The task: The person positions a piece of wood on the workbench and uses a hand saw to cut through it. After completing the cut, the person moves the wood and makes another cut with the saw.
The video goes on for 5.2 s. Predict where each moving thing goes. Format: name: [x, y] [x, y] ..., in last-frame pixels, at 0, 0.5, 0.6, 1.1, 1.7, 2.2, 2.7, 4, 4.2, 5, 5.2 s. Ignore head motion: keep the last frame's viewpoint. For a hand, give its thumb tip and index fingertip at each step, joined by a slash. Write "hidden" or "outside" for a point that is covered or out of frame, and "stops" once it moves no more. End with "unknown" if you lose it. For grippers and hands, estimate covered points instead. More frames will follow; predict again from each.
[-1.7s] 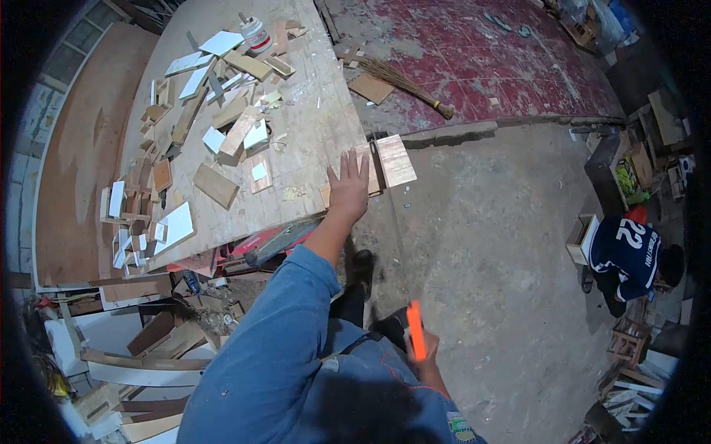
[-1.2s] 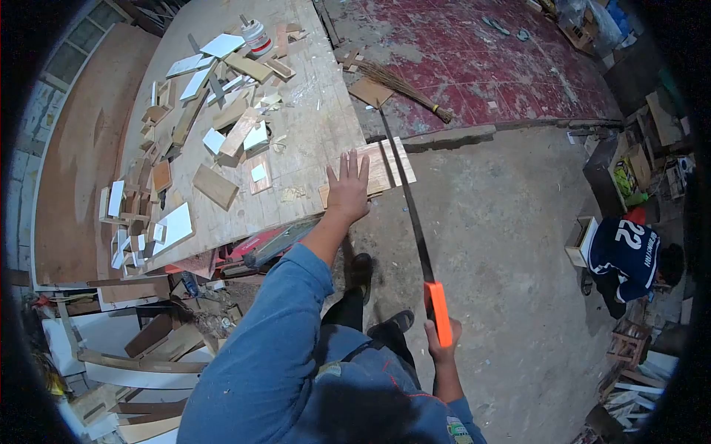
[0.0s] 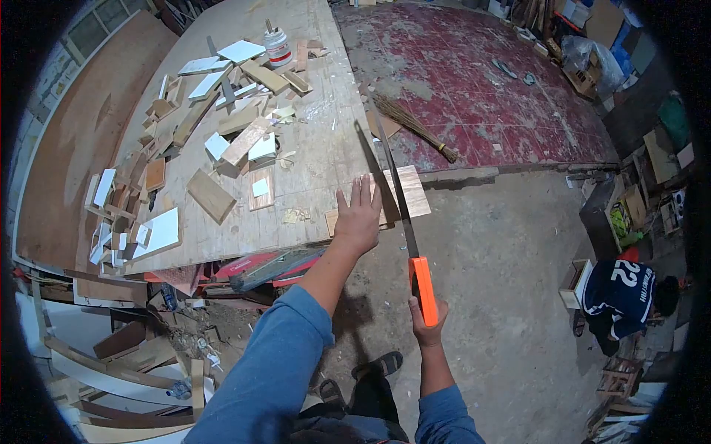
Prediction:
hand saw with orange handle: [409, 235] [411, 243] [410, 245] [411, 249] [412, 244] [418, 274] [412, 238] [417, 283] [417, 283] [410, 246] [411, 264]
right hand: [412, 297]/[419, 307] [408, 317]/[412, 324] [406, 324]/[412, 330] [408, 317]/[413, 322] [411, 318]/[417, 328] [419, 346]/[424, 352] [410, 306]/[417, 313] [415, 351]/[423, 356] [416, 353]/[424, 362] [407, 310]/[414, 316] [409, 325]/[418, 333]

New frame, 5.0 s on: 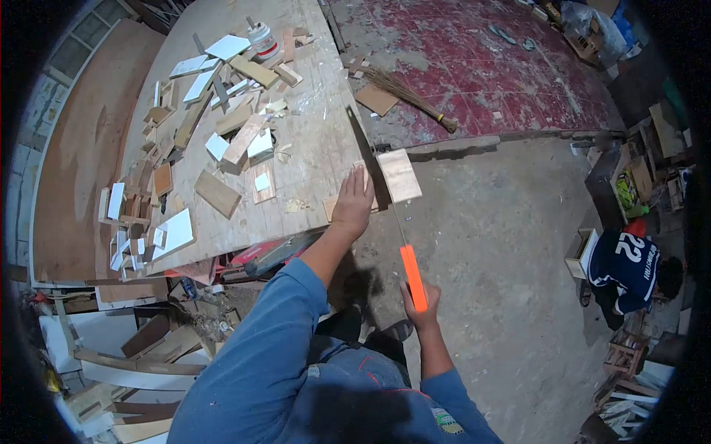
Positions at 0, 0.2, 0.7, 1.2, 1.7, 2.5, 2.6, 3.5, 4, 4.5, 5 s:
hand saw with orange handle: [401, 228] [404, 243] [405, 261] [415, 270] [412, 271] [401, 243] [397, 221] [404, 245] [424, 278] [453, 336] [441, 279]
left hand: [364, 199]/[367, 173] [363, 198]/[367, 174] [363, 199]/[369, 174] [367, 203]/[371, 175] [369, 170]/[368, 155] [372, 173]/[371, 159] [367, 171]/[367, 158] [366, 169]/[368, 154] [368, 176]/[370, 162] [366, 183]/[352, 155] [363, 217]/[360, 167]
right hand: [401, 287]/[407, 292] [405, 300]/[413, 307] [405, 315]/[410, 318] [421, 329]/[427, 332] [415, 329]/[420, 332] [401, 293]/[409, 297] [395, 268]/[403, 272] [401, 301]/[407, 307] [428, 362]/[438, 365] [428, 392]/[430, 397] [428, 333]/[431, 337]

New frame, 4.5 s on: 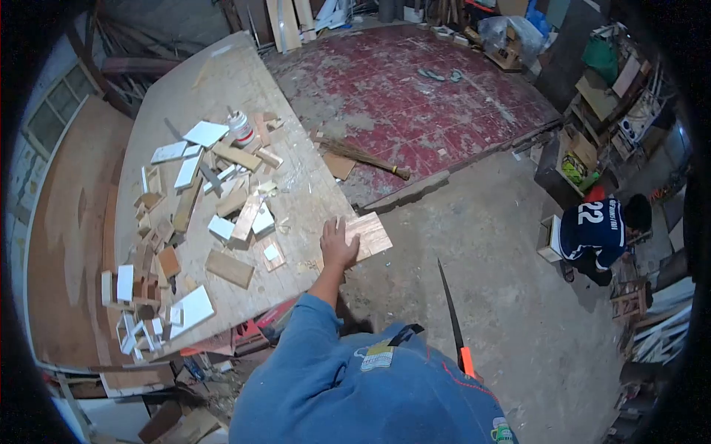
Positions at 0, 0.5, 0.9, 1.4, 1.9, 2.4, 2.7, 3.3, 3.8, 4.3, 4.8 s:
hand saw with orange handle: [458, 331] [434, 292] [425, 231] [426, 232] [434, 232] [439, 263] [427, 278] [431, 310] [432, 298] [443, 253] [451, 252]
notched plywood piece: [361, 239] [361, 240] [358, 242] [356, 238] [319, 231] [320, 230] [320, 230] [339, 239] [344, 240] [363, 215] [370, 212]
left hand: [357, 236]/[341, 217] [361, 262]/[351, 225] [362, 260]/[349, 223] [364, 253]/[345, 216] [347, 241]/[302, 236] [412, 240]/[415, 225] [362, 247]/[370, 231] [343, 251]/[322, 226] [335, 268]/[322, 227] [367, 243]/[340, 211] [367, 214]/[348, 198]
right hand: [456, 381]/[459, 385] [438, 334]/[441, 337] [441, 260]/[446, 266] [441, 245]/[446, 244] [448, 251]/[454, 249] [448, 275]/[453, 274] [442, 296]/[447, 295] [439, 331]/[445, 331] [443, 317]/[449, 315] [453, 272]/[460, 272] [459, 271]/[465, 272]

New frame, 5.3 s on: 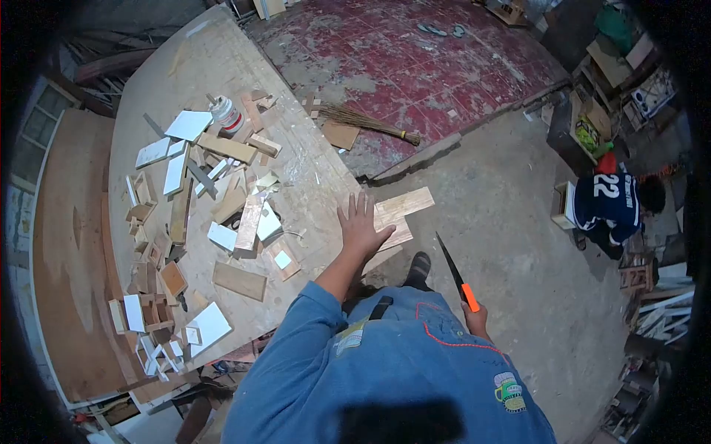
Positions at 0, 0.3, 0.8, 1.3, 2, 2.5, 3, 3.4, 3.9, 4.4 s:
hand saw with orange handle: [459, 279] [456, 290] [432, 250] [419, 254] [410, 256] [404, 265] [405, 263] [412, 263] [407, 263] [406, 266]
left hand: [392, 229]/[369, 198] [378, 222]/[365, 198] [373, 213]/[366, 192] unknown
right hand: [462, 303]/[465, 308] [459, 319]/[460, 325] [450, 314]/[453, 315] [439, 315]/[442, 317] [433, 317]/[438, 322] [418, 329]/[425, 327] [414, 334]/[419, 324] [423, 325]/[430, 325] [415, 332]/[425, 327] [415, 334]/[423, 327]

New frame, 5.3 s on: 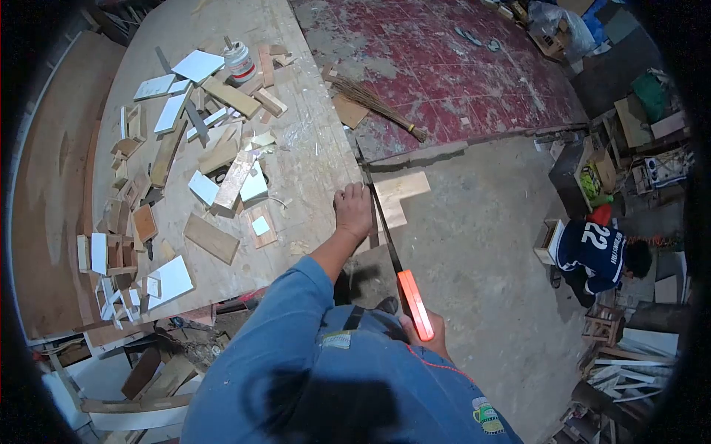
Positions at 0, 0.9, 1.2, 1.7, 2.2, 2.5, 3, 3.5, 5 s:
hand saw with orange handle: [393, 251] [417, 272] [433, 268] [441, 273] [433, 266] [448, 271] [432, 284] [421, 278] [414, 280]
notched plywood piece: [388, 200] [385, 202] [378, 209] [371, 211] [370, 211] [363, 226] [375, 223] [376, 218] [376, 206]
left hand: [365, 200]/[365, 190] [380, 211]/[364, 186] [376, 220]/[363, 188] [364, 219]/[354, 181] [371, 226]/[356, 186] [361, 242]/[353, 196] [376, 231]/[380, 179] [374, 195]/[366, 156] [368, 176]/[357, 154]
right hand: [402, 318]/[405, 319] [425, 345]/[433, 347] [436, 342]/[441, 346] [443, 341]/[445, 345] [435, 338]/[438, 342] [441, 340]/[443, 346] [427, 349]/[430, 352] [420, 349]/[422, 343] [427, 354]/[433, 354]

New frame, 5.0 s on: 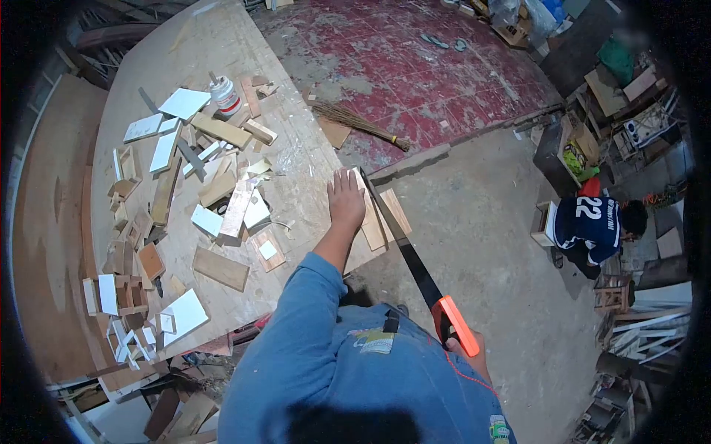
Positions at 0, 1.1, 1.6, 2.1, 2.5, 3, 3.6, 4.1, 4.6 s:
hand saw with orange handle: [422, 275] [443, 272] [446, 272] [430, 269] [424, 264] [424, 260] [423, 258] [409, 262] [398, 267]
notched plywood piece: [374, 215] [369, 213] [363, 228] [362, 227] [364, 227] [373, 220] [374, 213] stops
left hand: [362, 189]/[349, 170] [348, 190]/[339, 170] [353, 240]/[328, 202] [357, 256]/[344, 227] [369, 251]/[353, 228] [377, 242]/[354, 205] [382, 233]/[361, 197] [381, 230]/[359, 196] [373, 256]/[362, 213]
right hand: [447, 341]/[452, 341] [471, 338]/[472, 344] [470, 331]/[469, 336] [456, 326]/[458, 332] [447, 324]/[449, 327] [443, 320]/[446, 325] [438, 318]/[444, 321] [427, 322]/[429, 320] [406, 331]/[418, 330]

